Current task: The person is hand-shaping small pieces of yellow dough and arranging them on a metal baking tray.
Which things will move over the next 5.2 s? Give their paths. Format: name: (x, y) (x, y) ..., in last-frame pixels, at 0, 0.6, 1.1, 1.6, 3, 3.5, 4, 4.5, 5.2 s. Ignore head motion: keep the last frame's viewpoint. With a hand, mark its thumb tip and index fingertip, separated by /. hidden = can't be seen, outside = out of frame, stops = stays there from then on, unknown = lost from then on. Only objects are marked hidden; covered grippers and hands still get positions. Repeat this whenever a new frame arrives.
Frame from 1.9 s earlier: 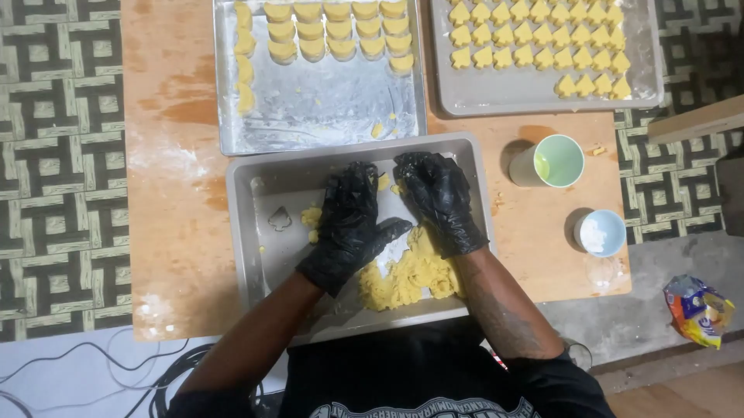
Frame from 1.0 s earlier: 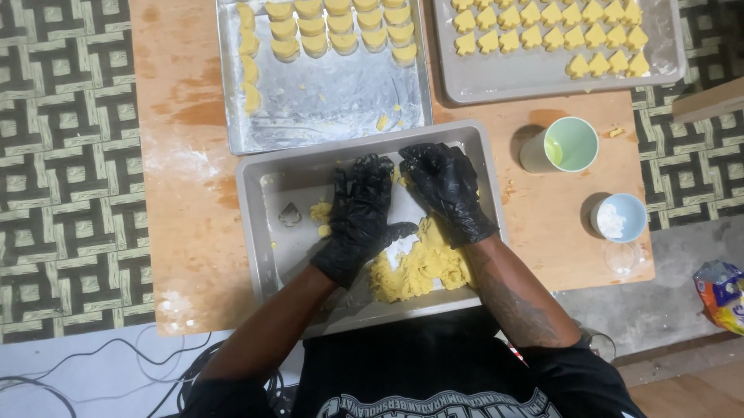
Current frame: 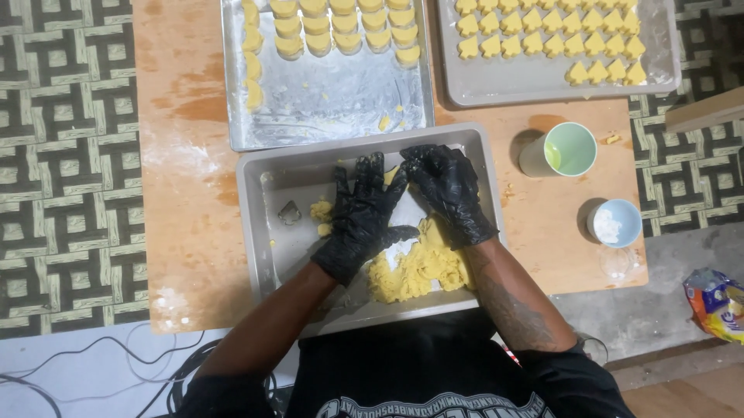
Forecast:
crescent-shaped yellow dough piece: (391, 176) (391, 176) (390, 175) (389, 177) (389, 172) (387, 173) (386, 175) (405, 154) (398, 157)
metal crescent cookie cutter: hidden (394, 166) (394, 164) (392, 166) (382, 163) (375, 164) hidden hidden hidden
left hand: (417, 235)/(408, 172) (417, 231)/(402, 162) (416, 228)/(396, 161) (408, 239)/(398, 172) (405, 233)/(382, 170) (406, 226)/(376, 165) (375, 194)/(366, 173) (391, 184)/(395, 156) (385, 185)/(384, 163)
right hand: (402, 166)/(400, 162) (406, 168)/(405, 159) (404, 166)/(402, 159) (408, 167)/(405, 159) (405, 160)/(413, 151) (393, 162)/(394, 154) (401, 166)/(402, 158) (409, 167)/(414, 158) (392, 169)/(399, 157)

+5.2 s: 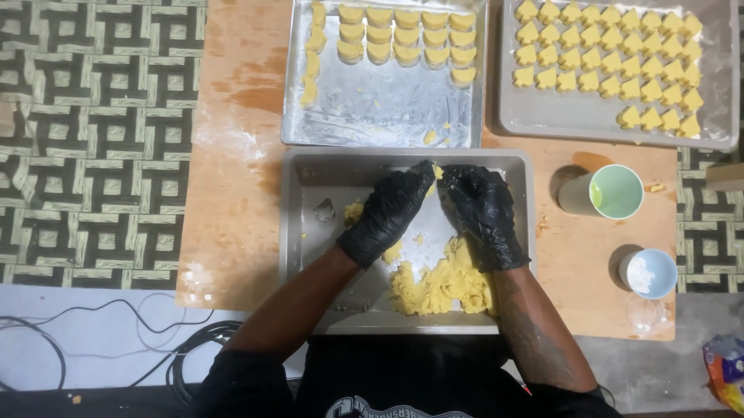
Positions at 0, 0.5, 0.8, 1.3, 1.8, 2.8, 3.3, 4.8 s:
crescent-shaped yellow dough piece: (437, 172) (425, 187) (432, 185) (427, 190) (431, 178) (446, 179) stops
left hand: (418, 197)/(422, 175) (435, 213)/(419, 183) (440, 196)/(423, 187) (433, 203)/(421, 185) (419, 167)/(432, 171) (450, 196)/(435, 161) (443, 191)/(436, 164) (443, 191)/(440, 175)
right hand: (433, 183)/(441, 171) (443, 183)/(447, 171) (442, 185)/(447, 173) (446, 186)/(447, 174) (442, 169)/(436, 166) (442, 176)/(441, 159) (451, 183)/(450, 146) (422, 199)/(426, 174)

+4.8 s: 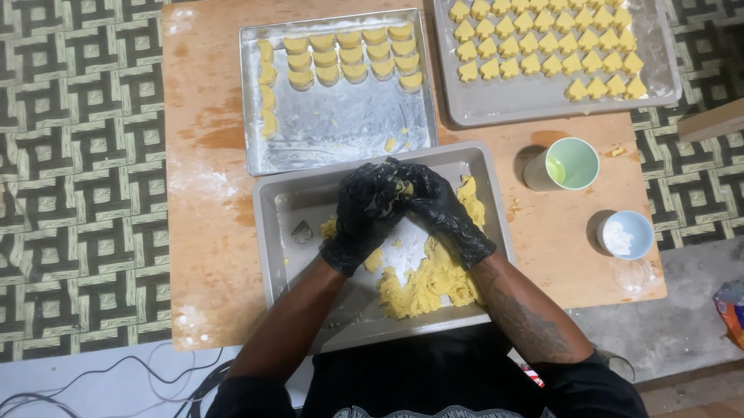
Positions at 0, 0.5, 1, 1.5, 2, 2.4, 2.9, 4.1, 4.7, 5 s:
metal crescent cookie cutter: hidden hidden hidden hidden hidden (386, 186) (395, 172) (388, 175) (383, 194) (380, 203)
left hand: (411, 194)/(404, 179) (417, 193)/(400, 175) (423, 198)/(405, 177) (416, 201)/(402, 179) (411, 186)/(400, 173) (397, 201)/(400, 183) (402, 194)/(394, 160) (391, 183)/(394, 165) (405, 186)/(402, 162) (403, 197)/(405, 172)
right hand: (383, 206)/(383, 181) (390, 200)/(384, 180) (397, 202)/(390, 188) (394, 199)/(389, 186) (397, 187)/(390, 174) (423, 175)/(397, 169) (429, 171)/(407, 167) (407, 172)/(395, 168) (399, 179)/(400, 163) (405, 176)/(401, 167)

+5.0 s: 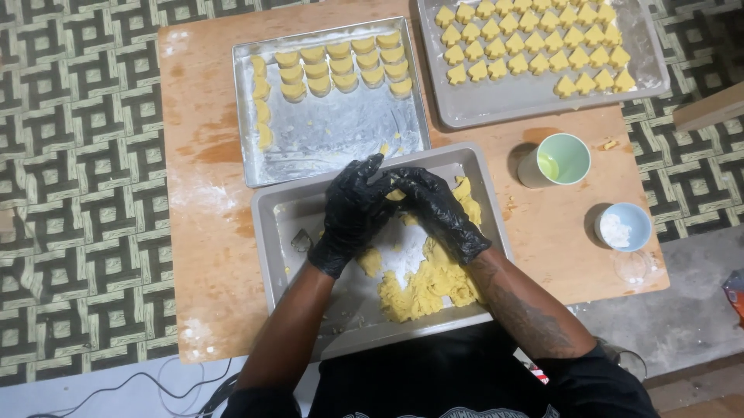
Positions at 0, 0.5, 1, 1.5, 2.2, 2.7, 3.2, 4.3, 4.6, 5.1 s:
crescent-shaped yellow dough piece: (395, 194) (374, 169) (378, 113) (378, 117) (381, 106) (383, 94) (384, 92) (376, 94) stops
metal crescent cookie cutter: (372, 208) (367, 222) (367, 222) (367, 222) (367, 222) (367, 222) (367, 222) (367, 222) (367, 222) (357, 240)
small lump of yellow dough: (370, 262) (370, 262) (370, 262) (370, 262) (370, 262) (370, 262) (370, 262) (370, 262) (370, 262) (379, 243)
yellow dough scraps: (330, 235) (330, 235) (330, 235) (330, 235) (330, 235) hidden hidden (337, 238) (341, 251) hidden
left hand: (397, 200)/(398, 175) (379, 177)/(370, 161) (378, 126)/(372, 107) (384, 145)/(374, 130) (405, 132)/(388, 117) (404, 128)/(387, 104) (403, 128)/(390, 104) (340, 249)/(338, 215) (339, 270)/(341, 229) (345, 244)/(344, 231)
right hand: (396, 179)/(393, 171) (383, 191)/(378, 181) (387, 204)/(382, 193) (389, 203)/(381, 190) (386, 208)/(378, 194) (386, 211)/(380, 198) (387, 213)/(382, 198) (402, 225)/(398, 204) (382, 262)/(383, 228) (370, 271)/(360, 255)

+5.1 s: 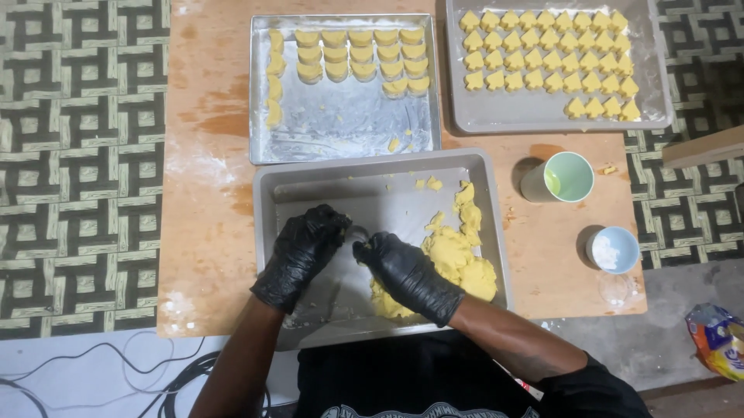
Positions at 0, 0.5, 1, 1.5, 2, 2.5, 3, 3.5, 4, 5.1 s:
metal crescent cookie cutter: (356, 232) (368, 216) (379, 201) (379, 204) (378, 207) hidden hidden hidden (381, 209) hidden
small lump of yellow dough: (380, 237) (401, 212) (408, 200) (374, 209) (377, 210) (385, 204) (391, 205) (393, 207) (414, 207) (399, 198)
left hand: (345, 234)/(346, 220) (366, 233)/(362, 214) (385, 214)/(376, 190) (376, 201)/(365, 203) (364, 204)/(360, 201) (374, 203)/(369, 193) (373, 205)/(366, 201) (370, 204)/(366, 195) (364, 213)/(364, 202) (383, 218)/(380, 190)
right hand: (366, 265)/(357, 247) (408, 202)/(399, 191) (403, 203)/(401, 187) (365, 216)/(354, 197) (368, 224)/(360, 204) (360, 213)/(359, 203) (366, 205)/(377, 184) (368, 212)/(379, 184) (396, 219)/(395, 195) (388, 218)/(386, 196)

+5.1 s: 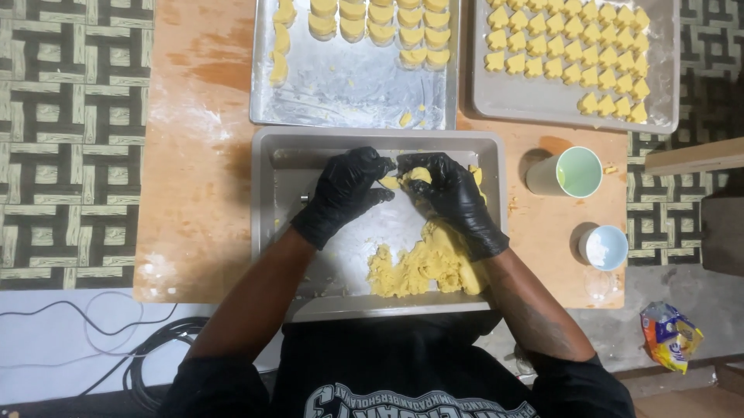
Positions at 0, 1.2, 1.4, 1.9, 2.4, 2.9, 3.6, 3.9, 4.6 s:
small lump of yellow dough: (416, 176) (416, 180) (406, 172) (414, 175) (412, 173) (400, 176) (403, 172) (402, 172) (410, 171)
left hand: (388, 195)/(389, 166) (388, 188)/(387, 172) (381, 186)/(376, 171) (384, 185)/(382, 169) (372, 168)/(376, 151) (376, 171)/(375, 146) (376, 179)/(377, 151) (375, 179)/(377, 149) (383, 189)/(385, 159)
right hand: (403, 195)/(404, 172) (407, 178)/(405, 154) (406, 184)/(405, 157) (381, 217)/(393, 165) (371, 213)/(385, 157) (357, 220)/(380, 157) (368, 207)/(386, 152) (365, 226)/(378, 163) (370, 219)/(388, 159)

